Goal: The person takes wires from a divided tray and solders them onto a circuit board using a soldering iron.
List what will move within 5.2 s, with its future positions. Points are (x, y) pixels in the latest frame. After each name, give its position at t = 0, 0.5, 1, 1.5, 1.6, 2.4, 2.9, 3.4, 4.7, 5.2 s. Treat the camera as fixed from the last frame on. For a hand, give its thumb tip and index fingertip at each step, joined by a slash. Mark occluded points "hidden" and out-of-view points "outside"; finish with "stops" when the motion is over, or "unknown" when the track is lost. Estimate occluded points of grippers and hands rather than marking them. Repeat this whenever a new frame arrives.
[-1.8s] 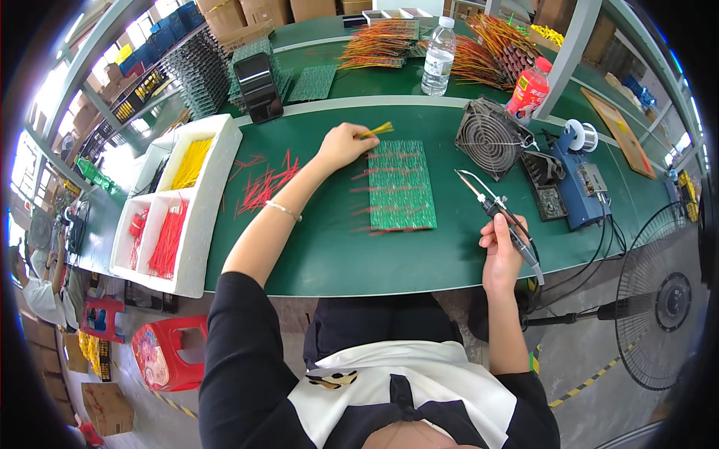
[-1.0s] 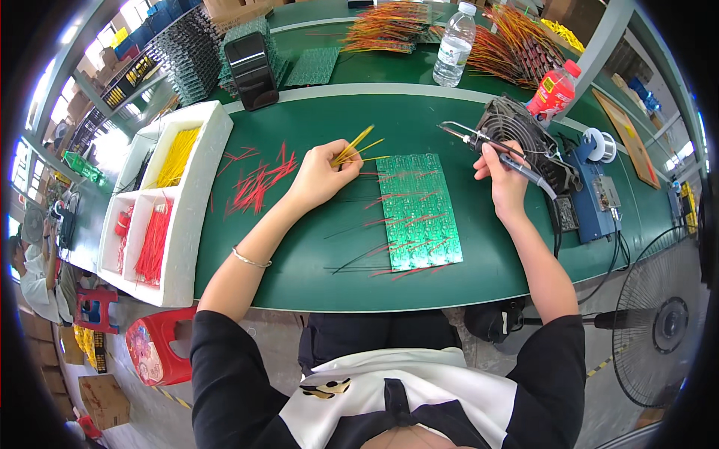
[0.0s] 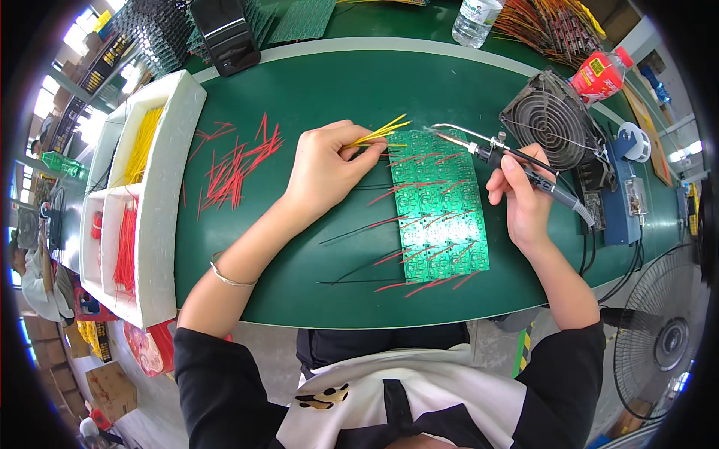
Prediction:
soldering iron with solder feeder: (508, 161) (495, 172) (491, 172) (489, 173) (488, 173) (531, 164) (554, 181) (563, 190) (495, 208) (491, 208)
bunch of yellow wires: (371, 136) (371, 138) (371, 139) (369, 140) (370, 138) (352, 118) (368, 130) (373, 147) (363, 166) (362, 167)
left hand: (373, 148)/(374, 139) (374, 150)/(370, 144) (373, 151)/(369, 145) (371, 152)/(365, 146) (371, 151)/(365, 146) (343, 124)/(352, 118) (358, 143)/(352, 138) (374, 157)/(371, 151) (370, 178)/(360, 183) (369, 179)/(360, 183)
right hand: (508, 157)/(509, 163) (499, 167)/(501, 173) (493, 169)/(497, 176) (491, 171)/(494, 176) (490, 170)/(495, 177) (539, 162)/(537, 168) (557, 183)/(557, 188) (563, 191)/(563, 193) (500, 210)/(507, 209) (497, 209)/(504, 210)

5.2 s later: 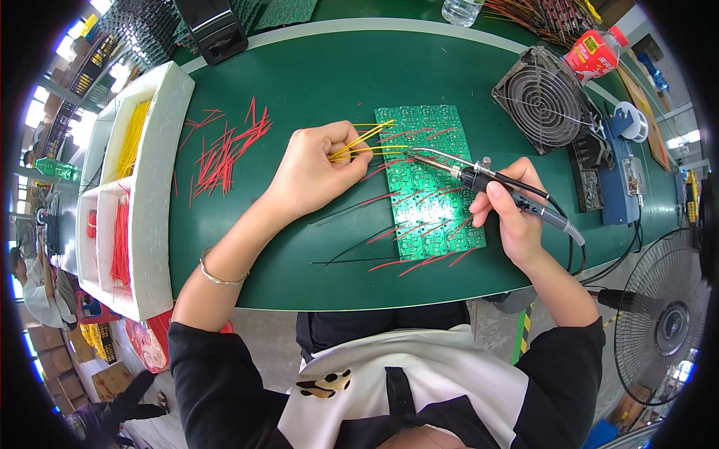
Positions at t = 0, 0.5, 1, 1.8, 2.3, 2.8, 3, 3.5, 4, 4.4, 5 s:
soldering iron with solder feeder: (486, 183) (488, 182) (494, 181) (565, 202) (573, 201) (577, 200) (577, 200) (579, 198) (557, 191) (505, 218) (494, 226)
bunch of yellow wires: (354, 145) (355, 144) (355, 143) (342, 85) (339, 87) (340, 126) (347, 122) (350, 123) (345, 164) (367, 175) (365, 178)
left hand: (361, 157)/(352, 162) (363, 156)/(353, 162) (362, 156)/(353, 161) (330, 103)/(335, 106) (324, 117)/(316, 110) (339, 140)/(324, 126) (343, 144)/(327, 132) (347, 149)/(332, 140) (354, 172)/(348, 168) (372, 188)/(365, 187) (367, 188)/(363, 187)
right hand: (493, 184)/(500, 185) (495, 183)/(501, 183) (499, 182)/(504, 182) (571, 206)/(569, 209) (577, 204)/(570, 209) (578, 199)/(571, 202) (577, 199)/(570, 201) (579, 199)/(573, 199) (564, 196)/(558, 196) (509, 218)/(510, 219) unknown

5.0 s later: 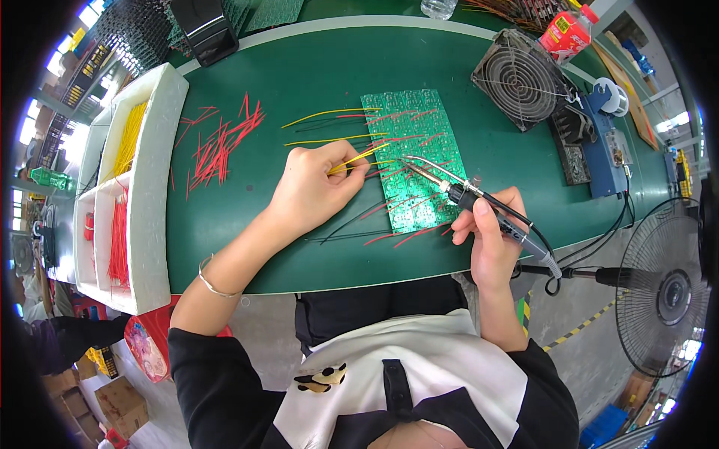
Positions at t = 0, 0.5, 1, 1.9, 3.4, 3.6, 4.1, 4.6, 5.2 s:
soldering iron with solder feeder: (482, 196) (473, 203) (522, 186) (544, 183) (540, 183) (539, 182) (533, 181) (481, 204) (477, 205)
bunch of yellow wires: (354, 161) (355, 160) (356, 156) (292, 116) (359, 167) (357, 167) (357, 167) (352, 167) (360, 165)
left hand: (356, 170)/(352, 170) (357, 170)/(353, 170) (359, 170)/(355, 170) (280, 122)/(284, 120) (361, 171)/(357, 166) stops

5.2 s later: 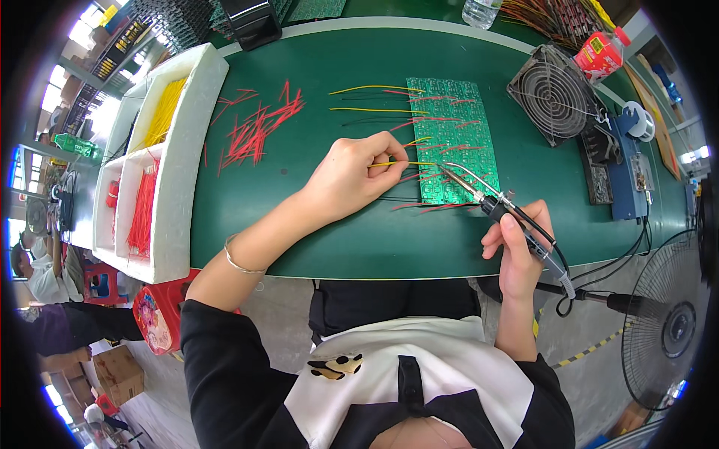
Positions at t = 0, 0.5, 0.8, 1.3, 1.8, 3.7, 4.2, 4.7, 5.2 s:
soldering iron with solder feeder: (502, 214) (510, 215) (505, 212) (503, 219) (507, 203) hidden (551, 175) (562, 193) (559, 195)
bunch of yellow wires: (393, 164) (403, 164) (398, 162) (394, 167) (390, 157) (323, 90) (341, 120) (361, 158) (383, 202)
left hand: (398, 168)/(394, 163) (404, 170)/(404, 163) (400, 168)/(399, 161) (398, 170)/(397, 164) (392, 164)/(391, 154) (338, 91)/(327, 96) unknown

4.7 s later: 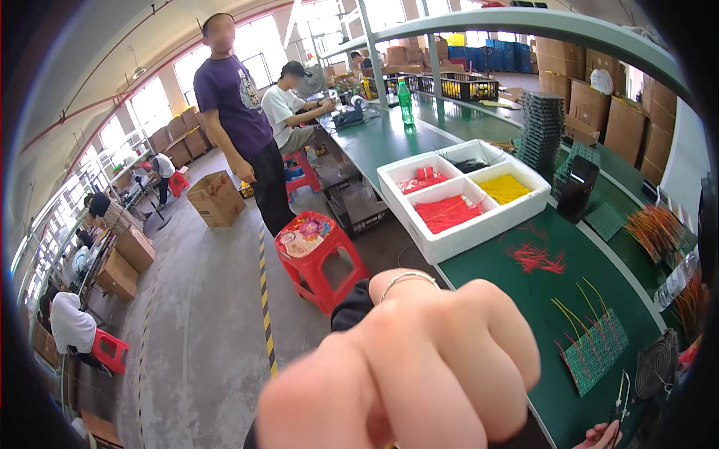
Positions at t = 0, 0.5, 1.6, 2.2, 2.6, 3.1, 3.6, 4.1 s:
soldering iron with solder feeder: (618, 418) (616, 419) (616, 415) (616, 417) (612, 418) (605, 417) (583, 425) (578, 421)
bunch of yellow wires: (573, 314) (566, 337) (572, 352) (569, 361) (570, 353) (570, 351) (556, 358) (553, 362)
left hand: outside (556, 356)/(563, 332) (561, 364)/(555, 360) (566, 363)/(563, 357) (567, 352)/(565, 346) (563, 347)/(567, 347) (558, 356)/(562, 355) (555, 360)/(559, 359)
right hand: (618, 419)/(614, 425) (618, 420)/(612, 427) (616, 419)/(611, 426) (616, 417)/(611, 427) (613, 422)/(608, 424) (604, 419)/(604, 421) (589, 425)/(584, 433) (582, 421)/(579, 429)

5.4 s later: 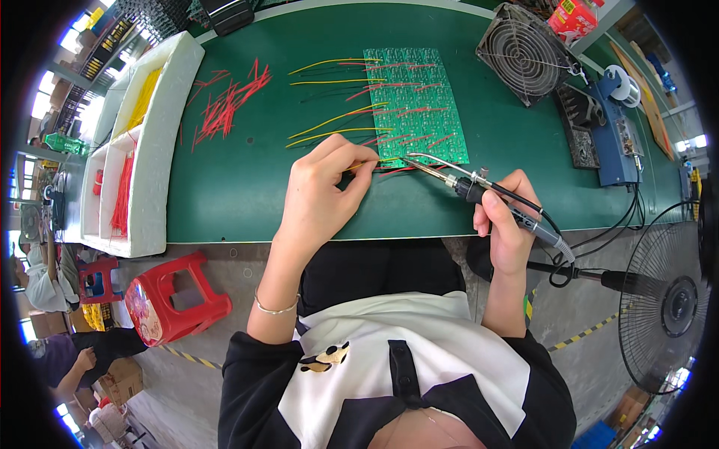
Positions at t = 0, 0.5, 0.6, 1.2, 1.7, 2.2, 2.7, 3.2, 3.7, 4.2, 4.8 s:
soldering iron with solder feeder: (480, 195) (484, 198) (494, 192) (542, 162) (538, 155) (533, 144) (506, 114) (510, 120) (537, 155) (535, 153) (524, 138)
bunch of yellow wires: hidden (369, 165) (367, 162) (381, 166) (362, 177) (345, 187) stops
small bunch of red wires: hidden hidden hidden hidden hidden hidden (137, 164) (118, 156) (100, 171) (96, 175) (137, 161)

